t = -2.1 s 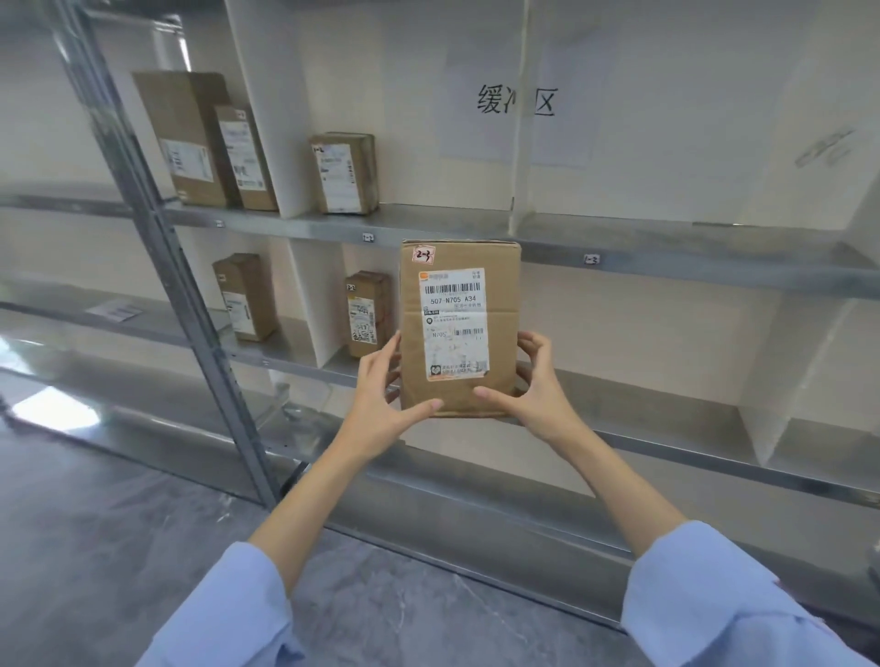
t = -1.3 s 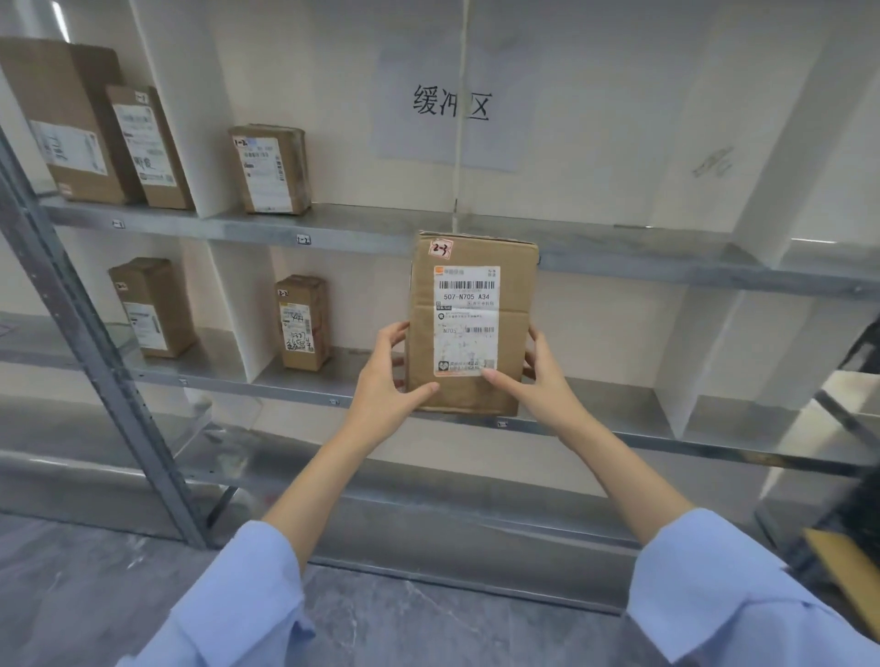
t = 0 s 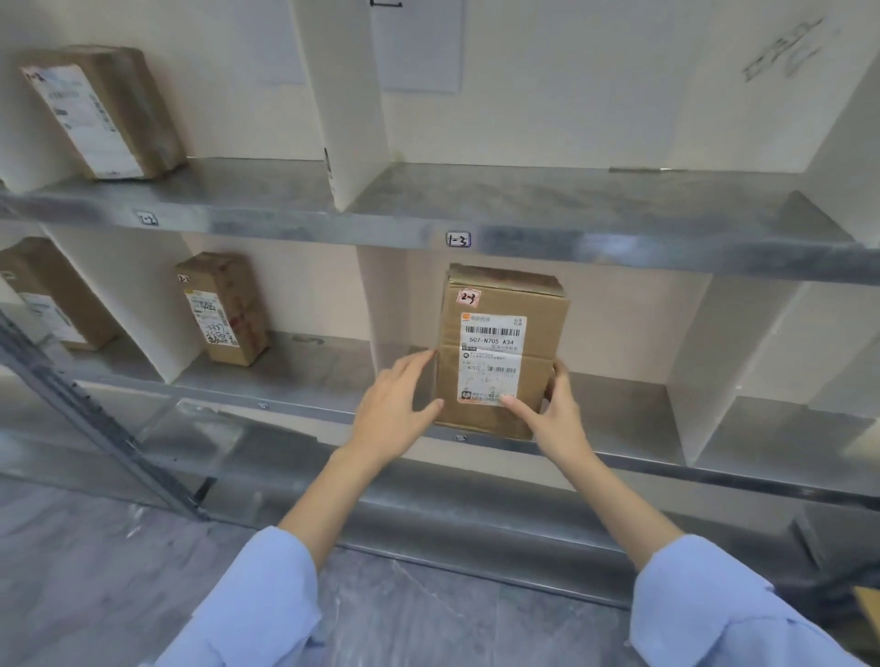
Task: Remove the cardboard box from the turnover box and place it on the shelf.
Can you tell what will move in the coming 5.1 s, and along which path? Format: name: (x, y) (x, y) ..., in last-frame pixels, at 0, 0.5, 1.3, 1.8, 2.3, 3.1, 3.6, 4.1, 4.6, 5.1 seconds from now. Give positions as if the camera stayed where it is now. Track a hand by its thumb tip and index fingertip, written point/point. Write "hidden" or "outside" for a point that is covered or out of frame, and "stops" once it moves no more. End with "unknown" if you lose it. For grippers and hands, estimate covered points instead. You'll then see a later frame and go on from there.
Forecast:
cardboard box with 2-3 sticker: (498, 353) (479, 339) (462, 349) stops
left hand: (440, 396)/(429, 344) (432, 372)/(421, 340) (438, 378)/(425, 350) (565, 422)/(556, 372) outside unknown
right hand: (500, 400)/(542, 351) (479, 380)/(514, 346) (480, 385)/(519, 351) (606, 431)/(641, 399) outside unknown

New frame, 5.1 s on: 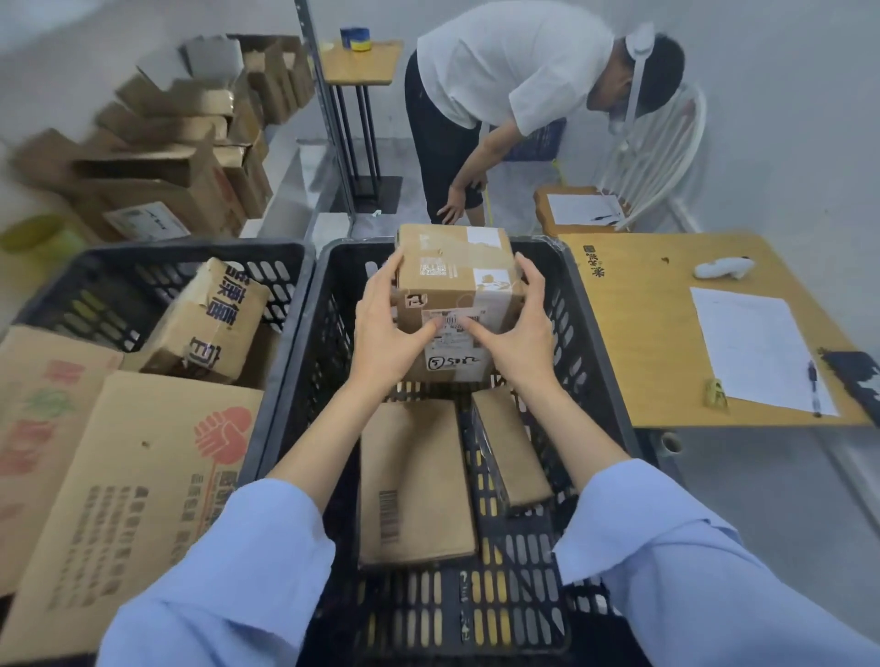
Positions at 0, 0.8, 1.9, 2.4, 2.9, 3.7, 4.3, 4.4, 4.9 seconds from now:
white-taped cardboard box with 1-3 sticker: (455, 301) (301, 335) hidden hidden hidden hidden hidden hidden hidden
left hand: (441, 318)/(402, 252) (265, 344)/(144, 234) unknown
right hand: (460, 319)/(516, 259) (327, 297)/(395, 210) unknown

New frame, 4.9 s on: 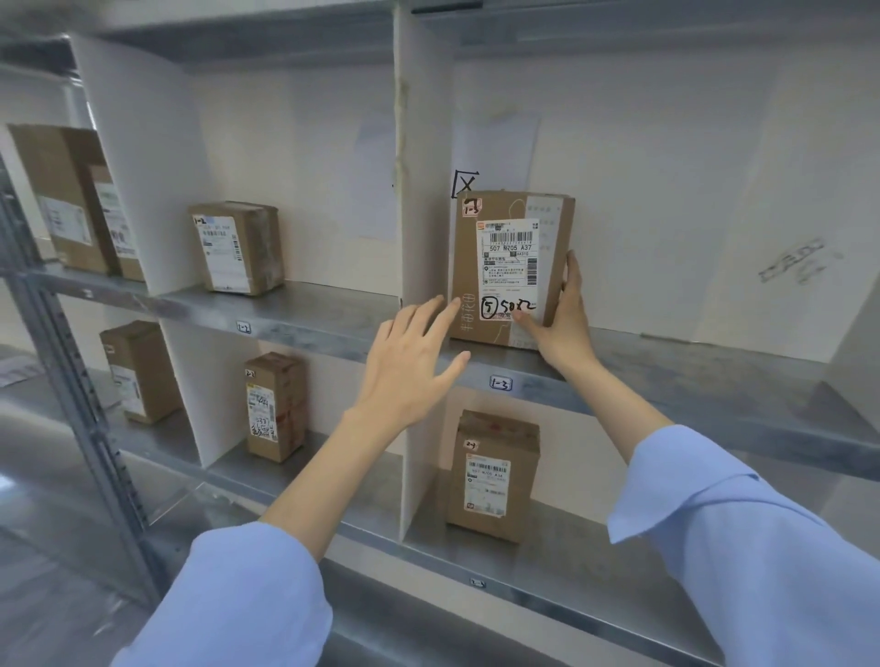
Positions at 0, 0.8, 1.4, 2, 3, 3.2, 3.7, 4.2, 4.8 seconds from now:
left hand: (461, 348)/(452, 296) (603, 481)/(594, 396) outside unknown
right hand: (512, 313)/(571, 258) (668, 464)/(713, 396) unknown

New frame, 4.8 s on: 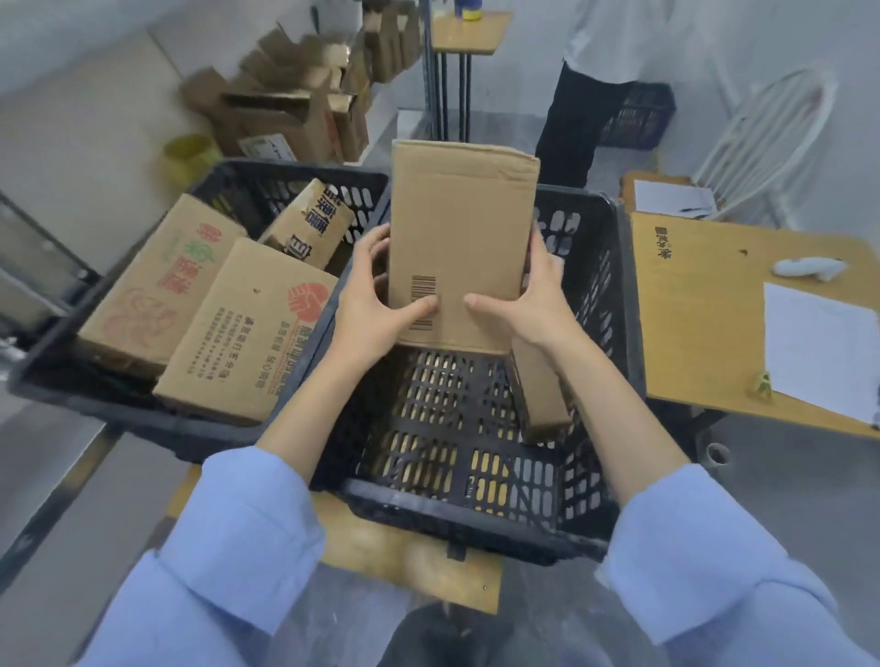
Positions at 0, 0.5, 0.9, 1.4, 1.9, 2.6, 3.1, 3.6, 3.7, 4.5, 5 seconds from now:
cardboard box with 2-4 sticker: (459, 248) (268, 224) outside hidden hidden hidden hidden hidden outside outside outside
left hand: (434, 297)/(389, 228) (254, 309)/(123, 240) outside unknown
right hand: (464, 296)/(531, 219) (316, 299)/(378, 177) outside/(29, 315) unknown

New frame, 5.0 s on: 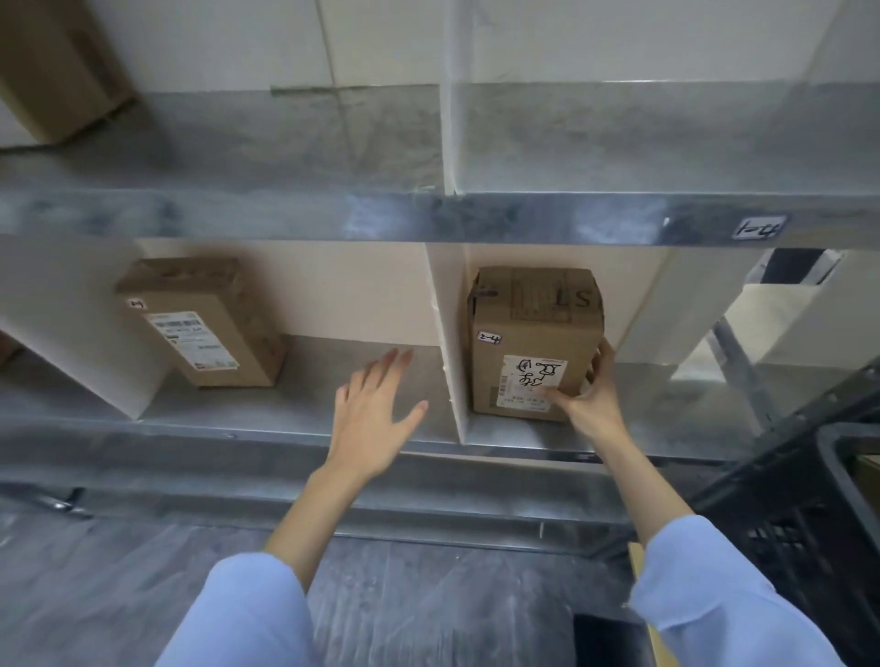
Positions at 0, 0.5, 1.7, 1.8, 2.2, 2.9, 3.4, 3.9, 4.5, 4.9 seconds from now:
left hand: (421, 397)/(406, 346) (408, 420)/(394, 357) unknown
right hand: (538, 395)/(583, 335) (546, 404)/(606, 357) unknown

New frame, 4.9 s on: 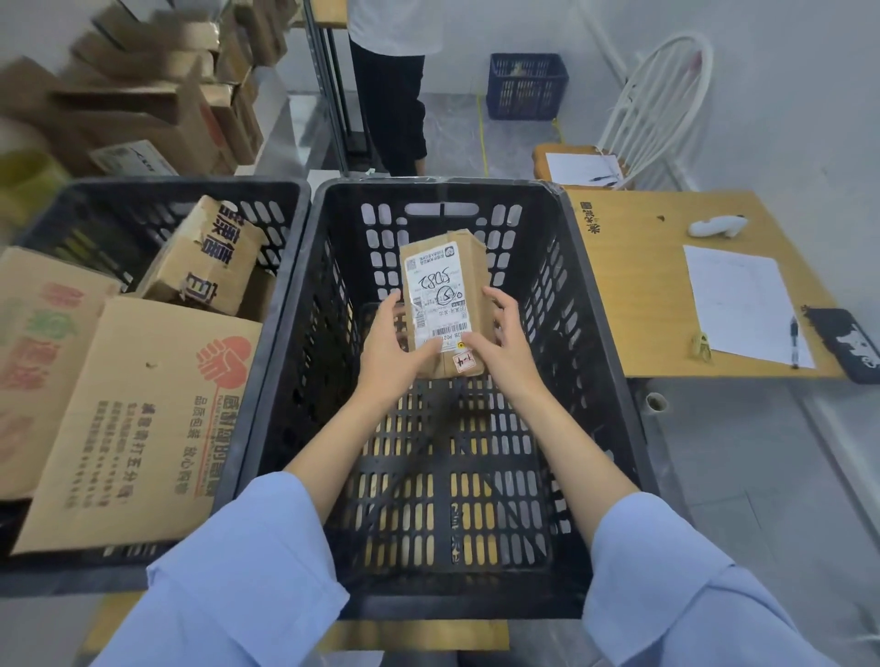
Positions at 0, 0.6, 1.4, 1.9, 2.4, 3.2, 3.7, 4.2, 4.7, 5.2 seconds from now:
small slim cardboard box with 1-4 sticker: (447, 304) (465, 390) hidden hidden hidden hidden hidden hidden hidden hidden
left hand: (439, 338)/(405, 291) (400, 318)/(366, 271) (56, 514)/outside unknown
right hand: (462, 335)/(483, 291) (426, 328)/(453, 259) (239, 469)/(215, 373) outside unknown

